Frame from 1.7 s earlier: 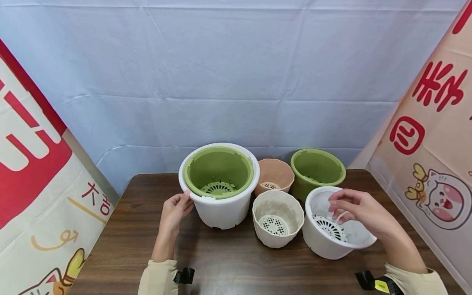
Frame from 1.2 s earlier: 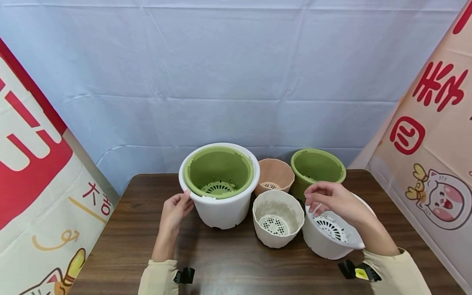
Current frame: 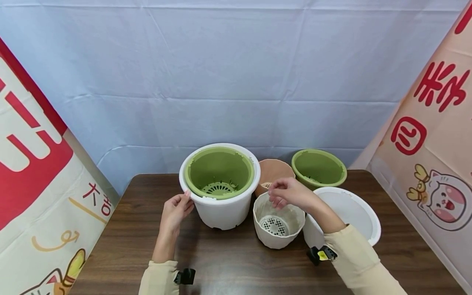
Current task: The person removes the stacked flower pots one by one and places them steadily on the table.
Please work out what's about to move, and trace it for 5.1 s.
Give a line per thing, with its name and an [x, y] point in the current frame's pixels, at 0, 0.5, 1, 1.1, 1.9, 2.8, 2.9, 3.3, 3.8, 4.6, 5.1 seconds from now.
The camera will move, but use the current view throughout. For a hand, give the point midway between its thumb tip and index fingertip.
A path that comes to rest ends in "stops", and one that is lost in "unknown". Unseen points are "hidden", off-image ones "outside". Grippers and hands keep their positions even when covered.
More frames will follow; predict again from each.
left hand: [197, 194] [197, 194] [197, 195] [197, 194] [197, 194] [194, 192] [193, 190] [189, 186] [185, 179] [190, 175] [192, 175]
right hand: [275, 193] [267, 188] [261, 185] stops

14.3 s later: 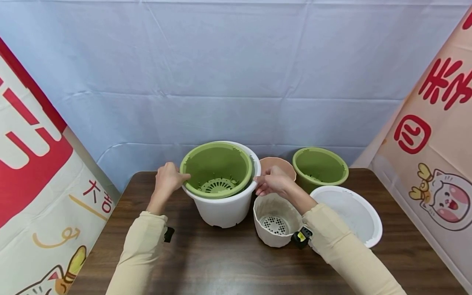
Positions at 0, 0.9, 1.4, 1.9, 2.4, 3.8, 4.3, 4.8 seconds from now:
large green plastic flower pot: [216, 170] [217, 169] [216, 168] [216, 167] [215, 166] [208, 153] [201, 147] [184, 139]
left hand: [188, 177] [186, 175] [187, 174] [188, 175] [188, 174] [176, 158] [167, 154] [150, 152]

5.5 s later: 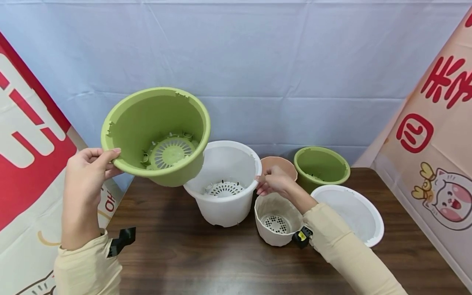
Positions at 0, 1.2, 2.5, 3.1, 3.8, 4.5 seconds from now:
large green plastic flower pot: [157, 137] [129, 151] [148, 184] [155, 184] stops
left hand: [124, 152] [99, 164] [130, 192] [140, 193] [143, 190] [142, 189]

